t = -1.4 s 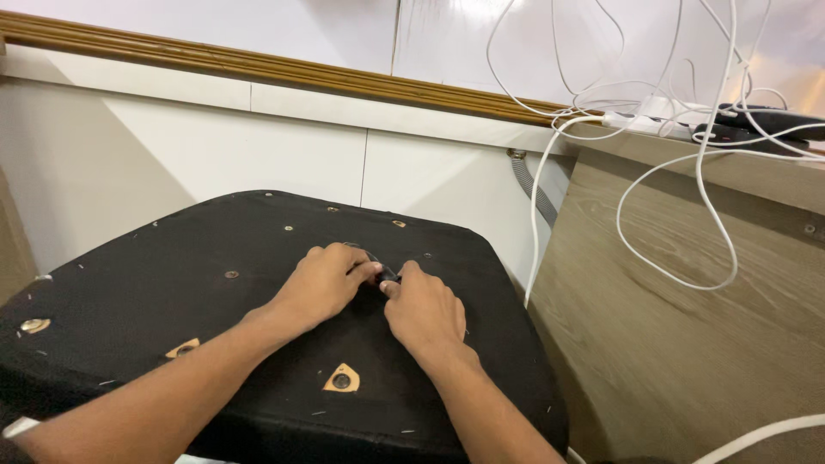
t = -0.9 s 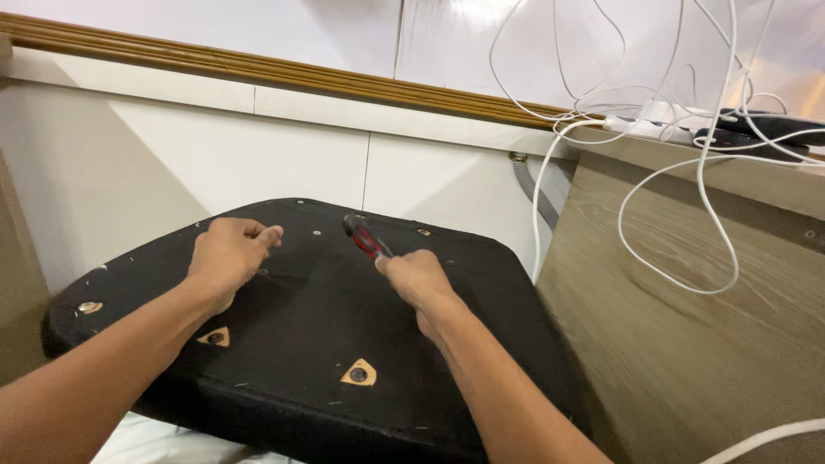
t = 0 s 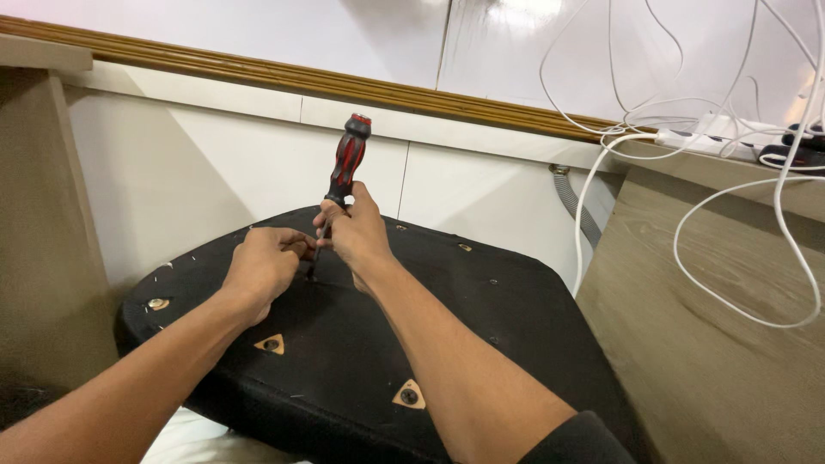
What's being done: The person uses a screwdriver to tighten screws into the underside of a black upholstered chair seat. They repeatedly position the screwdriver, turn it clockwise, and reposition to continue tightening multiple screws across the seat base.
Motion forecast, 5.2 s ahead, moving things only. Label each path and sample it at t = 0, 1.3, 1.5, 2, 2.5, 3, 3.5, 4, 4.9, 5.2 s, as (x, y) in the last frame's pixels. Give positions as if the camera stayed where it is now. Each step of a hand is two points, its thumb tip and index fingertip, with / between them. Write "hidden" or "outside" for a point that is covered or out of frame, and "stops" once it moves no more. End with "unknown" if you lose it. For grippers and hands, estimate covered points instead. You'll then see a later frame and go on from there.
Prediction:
red and black screwdriver: (340, 186) (330, 180) (331, 176) (321, 175) (323, 179) (323, 186) (322, 183) (328, 185) (320, 183) (319, 179)
left hand: (290, 259)/(309, 245) (304, 257)/(314, 244) (310, 256)/(310, 250) (307, 251)/(312, 249) (308, 243)/(306, 237) (300, 258)/(306, 252) (305, 258)/(305, 257) stops
right hand: (325, 202)/(330, 199) (317, 185)/(315, 196) (323, 172)/(314, 181) (319, 173)/(305, 179) (300, 197)/(307, 193) (303, 213)/(305, 222) (315, 221)/(302, 226) (311, 223)/(316, 222) (306, 229)/(312, 230) (311, 225)/(301, 232)

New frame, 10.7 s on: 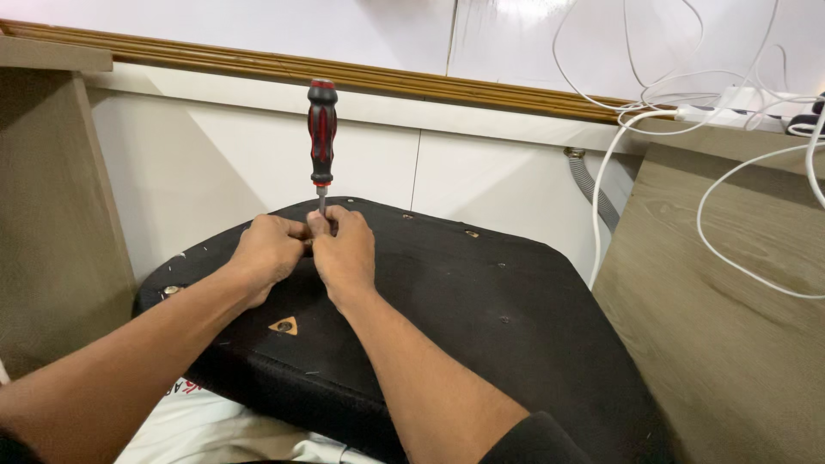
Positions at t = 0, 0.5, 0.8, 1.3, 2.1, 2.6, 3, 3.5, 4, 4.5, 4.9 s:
red and black screwdriver: (322, 166) (341, 169) (333, 168) (327, 167) (345, 169) (313, 162) (334, 165) (338, 166) (334, 163) (309, 165) (347, 166)

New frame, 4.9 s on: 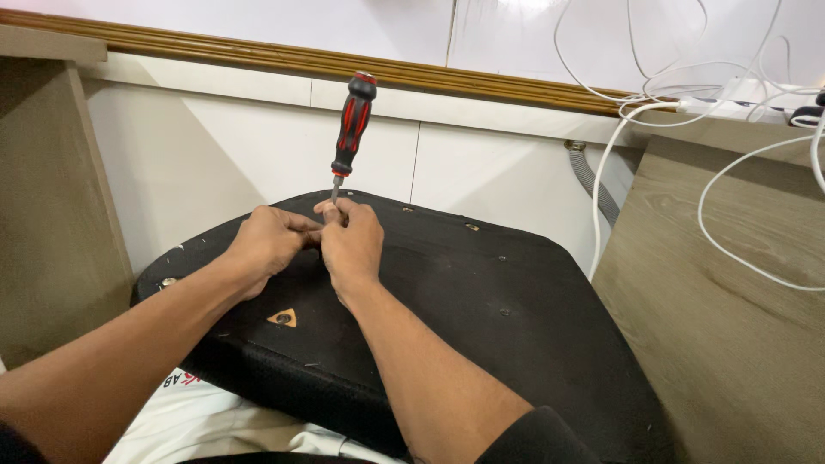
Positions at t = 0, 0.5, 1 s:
red and black screwdriver: (344, 157) (331, 154) (311, 151)

